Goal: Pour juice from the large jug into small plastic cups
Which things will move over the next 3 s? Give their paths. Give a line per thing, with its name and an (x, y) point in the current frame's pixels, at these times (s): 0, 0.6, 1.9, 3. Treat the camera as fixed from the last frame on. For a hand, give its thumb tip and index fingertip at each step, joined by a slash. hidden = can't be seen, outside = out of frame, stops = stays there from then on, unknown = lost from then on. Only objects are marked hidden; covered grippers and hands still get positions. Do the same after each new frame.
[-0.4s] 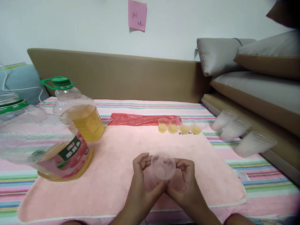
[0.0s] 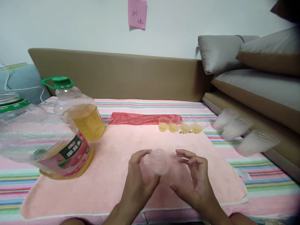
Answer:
clear plastic cup: (157, 164) (164, 170) (140, 154) (138, 149)
clear plastic cup: (158, 162) (167, 170) (198, 141) (160, 152)
left hand: (154, 170)/(147, 152) (155, 174)/(158, 160) (144, 156)/(135, 143) (141, 155)/(126, 141)
right hand: (171, 181)/(188, 164) (169, 181)/(180, 161) (210, 149)/(238, 145) (159, 154)/(165, 141)

